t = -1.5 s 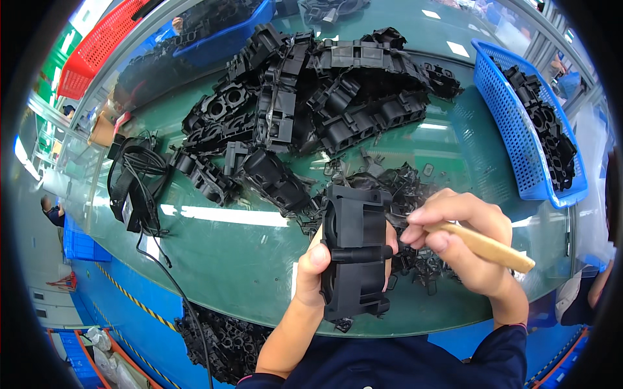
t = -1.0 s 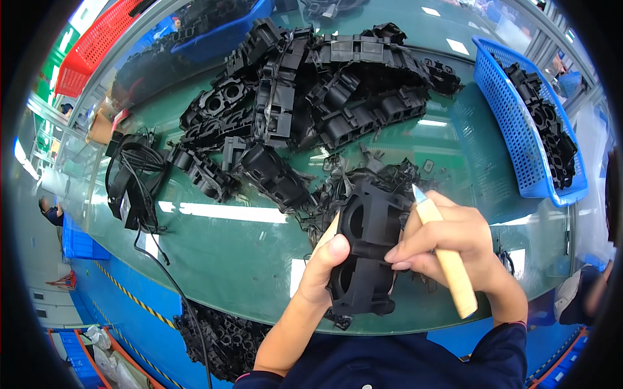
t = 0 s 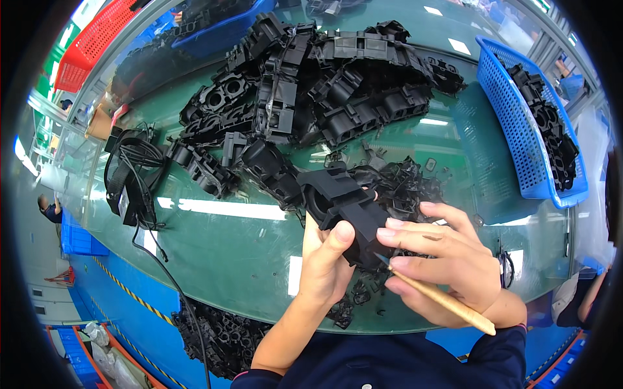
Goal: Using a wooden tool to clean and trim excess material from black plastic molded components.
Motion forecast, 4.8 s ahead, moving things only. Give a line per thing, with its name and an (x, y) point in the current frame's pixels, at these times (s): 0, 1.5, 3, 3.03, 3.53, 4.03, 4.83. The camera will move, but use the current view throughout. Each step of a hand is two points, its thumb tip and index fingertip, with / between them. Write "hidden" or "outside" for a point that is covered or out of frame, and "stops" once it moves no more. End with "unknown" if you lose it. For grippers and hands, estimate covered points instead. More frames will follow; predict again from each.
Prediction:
black plastic molded housing with two round holes: (349, 216) (362, 217) (375, 220) (373, 220) (335, 209) (374, 220) (361, 220)
wooden-handled trimming knife: (438, 296) (437, 289) (477, 220) (478, 214) (477, 273) (473, 227) (491, 258)
left hand: (337, 220)/(351, 187) (369, 224)/(368, 198) (376, 227)/(374, 197) (376, 228)/(376, 197) (355, 231)/(337, 179) (278, 277)/(384, 181) (369, 255)/(320, 179)
right hand: (387, 281)/(398, 263) (390, 266)/(403, 249) (429, 219)/(437, 205) (433, 213)/(440, 197) (420, 258)/(416, 210) (430, 234)/(424, 192) (432, 253)/(452, 209)

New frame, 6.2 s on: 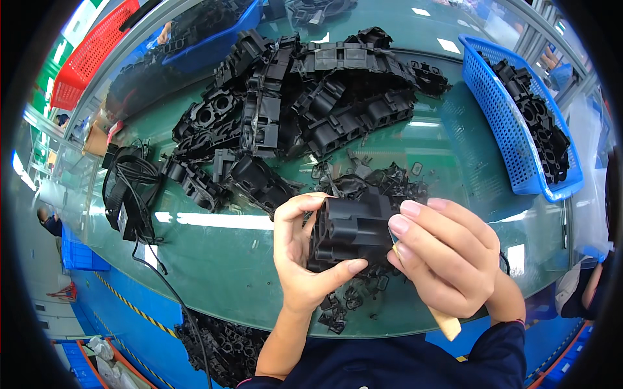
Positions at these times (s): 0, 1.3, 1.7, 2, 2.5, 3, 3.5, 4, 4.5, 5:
black plastic molded housing with two round holes: (350, 233) (369, 239) (369, 249) (369, 250) (367, 251) (381, 271) (378, 264) (372, 259) (370, 252) (365, 252)
wooden-handled trimming knife: (428, 292) (450, 278) (429, 298) (431, 293) (403, 315) (438, 294) (445, 293) (434, 304) (399, 324) (482, 200)
left hand: (367, 265)/(316, 199) (378, 259)/(365, 206) (384, 274)/(371, 217) (386, 271)/(371, 216) (390, 264)/(369, 217) (385, 273)/(387, 227) (357, 265)/(382, 220) (351, 275)/(376, 219) (369, 272)/(373, 219) (318, 225)/(369, 208)
right hand: (399, 256)/(408, 253) (395, 261)/(406, 244) (373, 285)/(385, 271) (373, 283)/(385, 272) (370, 279)/(382, 275) (382, 275)/(397, 260) (387, 279)/(401, 270) (378, 287)/(397, 276) (370, 283)/(384, 279) (446, 199)/(447, 193)

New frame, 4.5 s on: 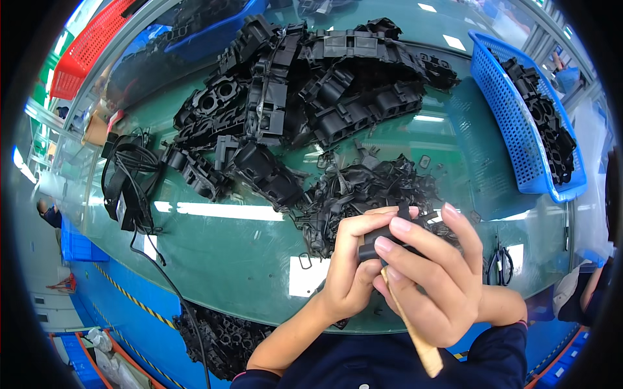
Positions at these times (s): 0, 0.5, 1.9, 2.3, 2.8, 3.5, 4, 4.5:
black plastic molded housing with two round holes: (380, 245) (374, 246) (341, 220) (348, 219) (313, 218) (313, 217) (337, 237) (330, 243)
wooden-handled trimming knife: (409, 321) (498, 194) (397, 297) (402, 300) (441, 274) (472, 238) (459, 249) (457, 264)
left hand: (379, 266)/(383, 211) (326, 216)/(378, 199) (318, 245)/(319, 177) (323, 239)/(324, 178) (314, 232)/(265, 174) (260, 225)/(292, 160) (266, 226)/(346, 175) (256, 208)/(370, 191)
right hand: (380, 278)/(396, 274) (463, 192)/(463, 185) (367, 267)/(375, 263) (374, 260)/(383, 256) (385, 262)/(395, 249) (416, 246)/(430, 223) (406, 246)/(420, 227) (402, 261)/(410, 244)

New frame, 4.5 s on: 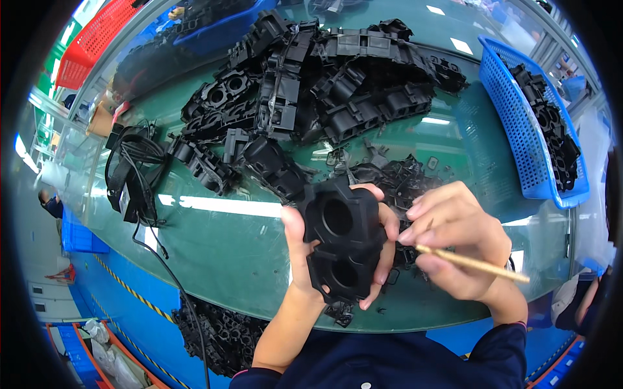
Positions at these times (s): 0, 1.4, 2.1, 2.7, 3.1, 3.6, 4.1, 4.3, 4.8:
black plastic molded housing with two round holes: (341, 239) (355, 236) (352, 228) (344, 222) (342, 231) (352, 237) (357, 235) (357, 232) (348, 227)
wooden-handled trimming knife: (467, 263) (442, 290) (421, 287) (424, 252) (449, 245) (433, 273) (434, 275) (433, 278) (463, 233)
left hand: (267, 202)/(383, 188) (291, 190)/(377, 216) (300, 184)/(374, 207) (299, 184)/(376, 209) (276, 199)/(379, 216) (286, 217)/(373, 205) (284, 211)/(374, 210) (293, 202)/(378, 210) (296, 189)/(376, 199)
right hand: (414, 258)/(423, 242) (399, 260)/(401, 251) (388, 257)/(403, 252) (385, 229)/(388, 219) (401, 237)/(409, 224) (395, 250)/(397, 242) (395, 249)/(401, 239) (394, 254)/(408, 244) (417, 217)/(422, 210)

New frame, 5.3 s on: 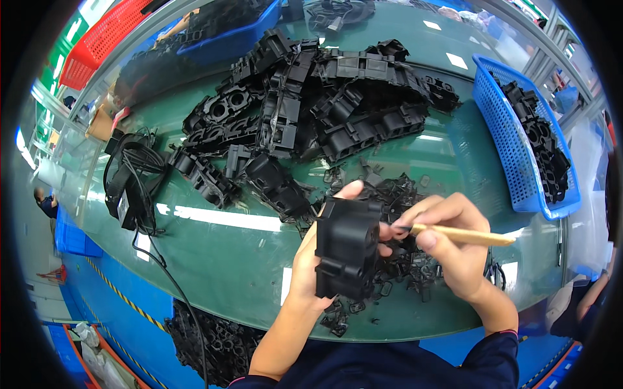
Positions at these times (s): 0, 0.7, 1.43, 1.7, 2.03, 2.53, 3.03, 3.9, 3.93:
black plastic molded housing with two round holes: (348, 249) (355, 253) (348, 254) (331, 239) (324, 242) (327, 246) (321, 234) (334, 238) (334, 238)
wooden-handled trimming knife: (456, 234) (443, 267) (505, 222) (464, 244) (419, 291) (401, 300) (469, 259) (424, 300) (421, 300)
left hand: (306, 209)/(359, 188) (334, 247)/(364, 207) (314, 240)/(370, 214) (284, 223)/(340, 202) (278, 229)/(328, 198) (287, 239)/(326, 212) (284, 217)/(332, 185) (295, 229)/(323, 176) (295, 229)/(322, 177)
right hand: (419, 234)/(422, 222) (394, 269)/(401, 257) (481, 183)/(484, 179) (417, 250)/(422, 239) (368, 299)/(372, 286) (354, 297)/(362, 285) (415, 261)/(424, 252) (369, 306)/(375, 295) (368, 304)/(374, 294)

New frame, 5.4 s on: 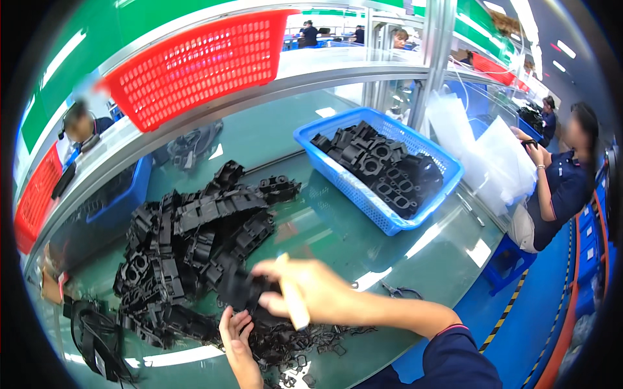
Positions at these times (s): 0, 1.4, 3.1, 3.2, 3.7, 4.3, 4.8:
black plastic molded housing with two round holes: (248, 290) (419, 157) (425, 166) (423, 166) (434, 168) (424, 166) (419, 168)
wooden-handled trimming knife: (292, 292) (419, 167) (429, 168) (425, 170) (442, 162) (430, 146) (428, 153)
left hand: (234, 337)/(230, 309) (287, 332)/(278, 316) stops
right hand: (265, 303)/(258, 271) (405, 170)/(418, 159) (428, 174)/(436, 164) (426, 178)/(435, 166) (436, 168)/(433, 160) (424, 151)/(428, 151) (427, 144)/(434, 146)

